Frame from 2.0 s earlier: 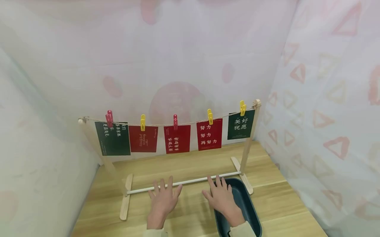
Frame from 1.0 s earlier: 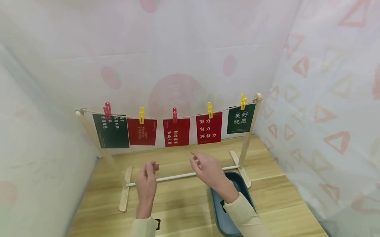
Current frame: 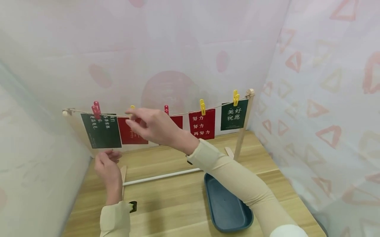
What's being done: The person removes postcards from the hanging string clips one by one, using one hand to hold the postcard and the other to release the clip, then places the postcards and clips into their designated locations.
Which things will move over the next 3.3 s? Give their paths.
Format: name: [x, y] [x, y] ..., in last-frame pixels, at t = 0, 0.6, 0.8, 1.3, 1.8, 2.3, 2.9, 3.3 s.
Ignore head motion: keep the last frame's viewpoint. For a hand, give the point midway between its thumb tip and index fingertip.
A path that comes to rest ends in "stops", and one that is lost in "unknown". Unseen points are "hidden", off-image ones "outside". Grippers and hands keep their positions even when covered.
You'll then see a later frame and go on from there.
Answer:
left hand: [103, 151] [92, 150] [95, 148] [98, 144] [99, 141] [100, 146] [98, 146] [94, 146]
right hand: [122, 121] [97, 109] [92, 107] [90, 111] [90, 110] [87, 108] [88, 107] [85, 106]

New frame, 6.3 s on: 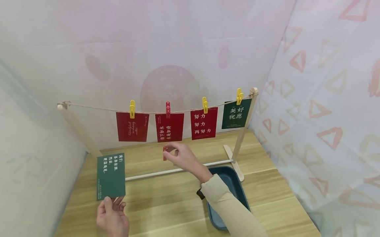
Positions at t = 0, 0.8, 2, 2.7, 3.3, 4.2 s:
green postcard with white text: [111, 176] [120, 194] [142, 200] [142, 205] [144, 206] [146, 206]
red clothespin: [166, 153] [199, 164] [214, 178] hidden hidden [220, 186]
left hand: [104, 195] [113, 213] [130, 217] [132, 220] [133, 227] [130, 217]
right hand: [158, 151] [193, 160] [209, 182] [211, 182] [209, 181] [206, 174]

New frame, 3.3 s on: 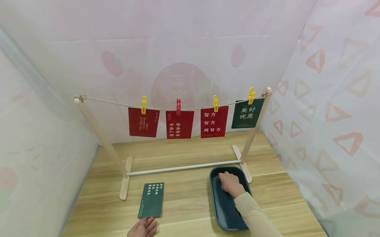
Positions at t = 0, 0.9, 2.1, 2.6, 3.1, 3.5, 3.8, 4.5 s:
left hand: [140, 220] [137, 210] [133, 168] [127, 153] [125, 141] [131, 137] [129, 133] [127, 134]
right hand: [216, 180] [213, 173] [189, 140] [173, 130] [157, 117] [147, 107] [142, 101] [138, 100]

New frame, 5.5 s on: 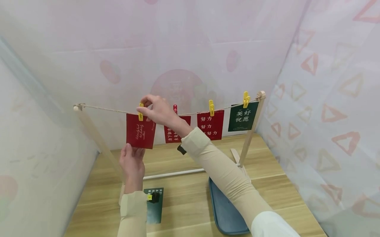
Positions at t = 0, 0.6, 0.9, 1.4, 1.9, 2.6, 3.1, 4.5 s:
red postcard with cursive script: [141, 132] [140, 132] [139, 131] [140, 132] [141, 133] [138, 139] [136, 147] [137, 179]
yellow clothespin: [141, 112] [141, 110] [141, 109] [141, 105] [143, 103] [145, 118] [152, 135] [183, 155]
left hand: [125, 142] [122, 142] [123, 142] [122, 144] [124, 145] [123, 151] [121, 159] [117, 191]
right hand: [134, 108] [134, 106] [135, 105] [135, 100] [137, 98] [141, 112] [146, 131] [177, 151]

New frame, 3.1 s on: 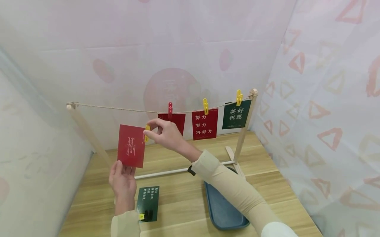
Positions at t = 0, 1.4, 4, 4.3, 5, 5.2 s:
red postcard with cursive script: [131, 146] [129, 180] hidden [135, 201] [135, 197] [138, 195]
yellow clothespin: [147, 134] [178, 153] [215, 191] stops
left hand: [115, 159] [112, 191] unknown
right hand: [141, 130] [172, 150] [211, 194] stops

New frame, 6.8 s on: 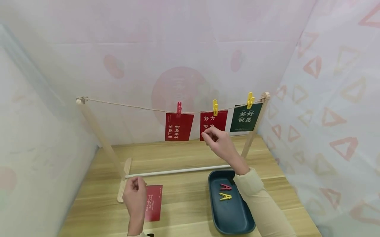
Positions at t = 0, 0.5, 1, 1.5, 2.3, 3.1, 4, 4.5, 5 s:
left hand: [137, 177] [145, 166] [152, 160] [157, 153] [160, 141] stops
right hand: [198, 136] [190, 125] [186, 117] [183, 111] [176, 105] [173, 105] [172, 106] [172, 106] [172, 103]

